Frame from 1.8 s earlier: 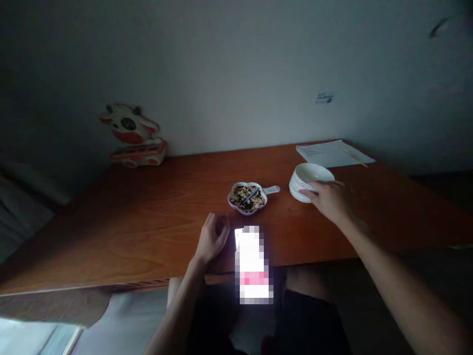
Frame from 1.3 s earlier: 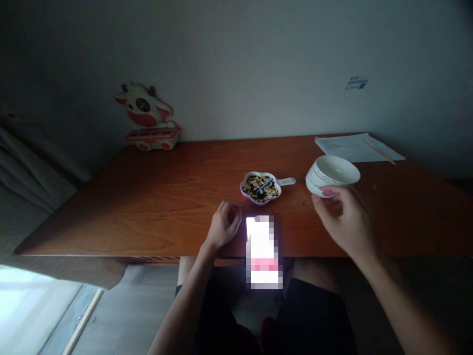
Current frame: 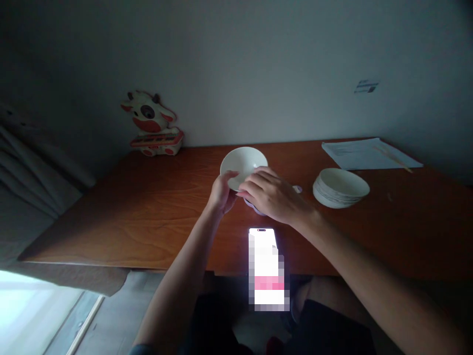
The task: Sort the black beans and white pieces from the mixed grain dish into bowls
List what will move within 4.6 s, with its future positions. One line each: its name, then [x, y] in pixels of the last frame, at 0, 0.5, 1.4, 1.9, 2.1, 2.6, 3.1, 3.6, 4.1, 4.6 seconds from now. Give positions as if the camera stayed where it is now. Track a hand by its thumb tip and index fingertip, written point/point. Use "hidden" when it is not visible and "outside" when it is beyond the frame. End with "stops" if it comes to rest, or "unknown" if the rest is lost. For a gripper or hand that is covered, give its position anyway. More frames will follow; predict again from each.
white bowl: [243, 166] [224, 172] [231, 178] [229, 176] [228, 173] [228, 175] [228, 175] [226, 175] [219, 184] [213, 185]
white bowl: [344, 182] [344, 182] [344, 182] [344, 182] [344, 182] [342, 182] [343, 175] [265, 174] [252, 181] [245, 182]
purple flower-shaped grain dish: [258, 205] [258, 205] [258, 205] [258, 205] [258, 205] [265, 198] [249, 222] stops
left hand: [238, 166]/[243, 164] [220, 171]/[220, 169] [223, 181]/[222, 179] [222, 179]/[218, 175] [219, 175]/[217, 175] [267, 222]/[265, 216] [243, 247]/[241, 245] [229, 193]/[229, 181] [220, 197]/[218, 197] [214, 203]/[209, 188]
right hand: [242, 193]/[245, 192] [251, 279]/[284, 257] unknown

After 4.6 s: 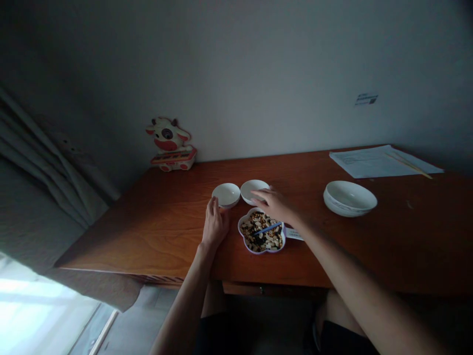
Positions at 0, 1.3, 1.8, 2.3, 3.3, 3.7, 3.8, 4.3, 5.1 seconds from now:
white bowl: [226, 195] [226, 195] [226, 195] [224, 193] [215, 197] stops
white bowl: [255, 191] [254, 192] [254, 192] [255, 192] [246, 195] stops
white bowl: [351, 196] [302, 185] [287, 192] [287, 193] [278, 191] stops
white bowl: [348, 207] [348, 207] [348, 207] [346, 198] [313, 191] stops
left hand: [226, 212]/[221, 198] [246, 234]/[249, 228] [246, 234]/[248, 228] [246, 200]/[243, 193] [240, 208]/[234, 200] [240, 206]/[234, 199] [240, 206]/[234, 200] [238, 222]/[236, 213] [242, 234]/[242, 221]
right hand: [255, 199]/[252, 196] [294, 198]/[296, 202] [279, 202]/[281, 207] [331, 203]/[336, 199] [288, 204]/[290, 195] [286, 205]/[290, 196] [286, 205]/[291, 197] [286, 212]/[285, 204] [273, 230]/[272, 232]

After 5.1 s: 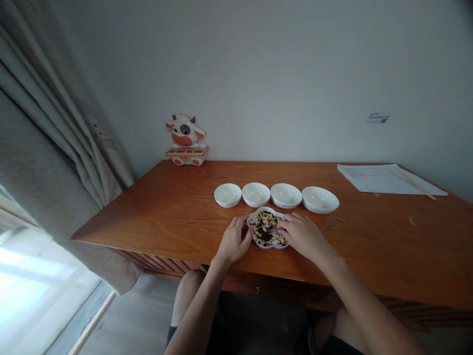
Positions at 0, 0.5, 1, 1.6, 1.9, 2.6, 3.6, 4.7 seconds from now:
blue-purple tweezers: [276, 229] [294, 211] [293, 216] [297, 220] [301, 230] [287, 231] [284, 231] [281, 200]
right hand: [280, 227]/[279, 230] [301, 220]/[297, 218] [302, 219]/[300, 219] [301, 223]/[299, 221] [299, 233]/[294, 228] [281, 231]/[278, 229] [279, 230]/[276, 232] [276, 200]/[275, 199]

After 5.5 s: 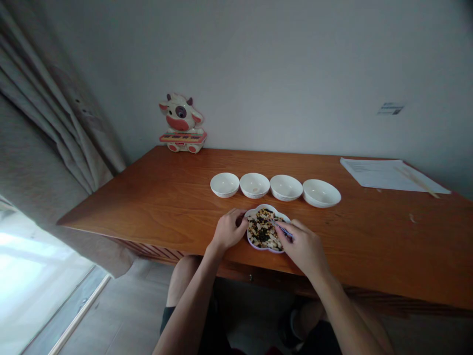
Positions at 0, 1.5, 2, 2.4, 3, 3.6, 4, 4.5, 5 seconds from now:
blue-purple tweezers: [282, 230] [274, 220] [273, 218] [272, 217] [275, 198] [281, 217] [276, 216] [301, 210] [293, 194]
left hand: [246, 219]/[250, 216] [242, 207]/[242, 216] [241, 207]/[242, 215] [241, 207]/[241, 215] [241, 206]/[241, 216] [241, 206]/[241, 215] [241, 206]/[241, 216] [236, 206]/[239, 205] [246, 199]/[243, 191]
right hand: [278, 229]/[275, 224] [269, 218]/[265, 213] [268, 216]/[264, 213] [268, 214]/[263, 212] [270, 197]/[267, 195] [273, 213]/[270, 209] [271, 216]/[267, 212] [294, 208]/[293, 212] [295, 199]/[293, 201]

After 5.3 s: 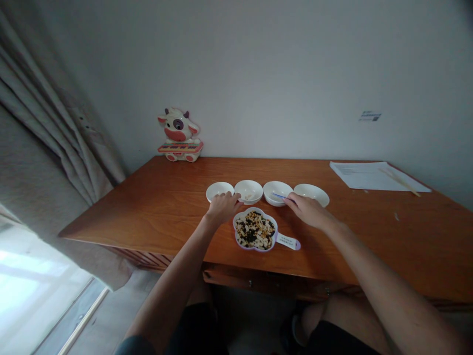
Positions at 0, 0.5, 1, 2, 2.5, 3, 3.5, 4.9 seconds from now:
white bowl: [220, 192] [213, 197] stops
blue-purple tweezers: [283, 196] [284, 205] [282, 218] [264, 222] [265, 224] [264, 223] [263, 209] [256, 224]
left hand: [242, 202]/[237, 200] [236, 207]/[232, 206] [234, 218]/[235, 213] [236, 217]/[235, 222] stops
right hand: [285, 200]/[287, 205] [286, 209]/[289, 214] [280, 219]/[278, 223] [260, 222]/[256, 220] [261, 223]/[258, 223] [261, 224]/[258, 224] [260, 209]/[257, 209] [253, 224]/[250, 226]

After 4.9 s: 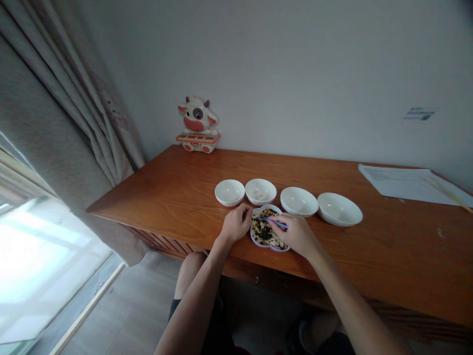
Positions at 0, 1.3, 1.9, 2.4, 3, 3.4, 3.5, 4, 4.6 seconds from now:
blue-purple tweezers: [274, 222] [276, 221] [280, 223] [276, 227] [277, 224] [286, 212] [284, 207] stops
right hand: [271, 222]/[266, 223] [272, 220]/[269, 222] [275, 222]/[271, 222] [272, 227]/[265, 222] [273, 224]/[266, 222] [280, 209]/[274, 207] stops

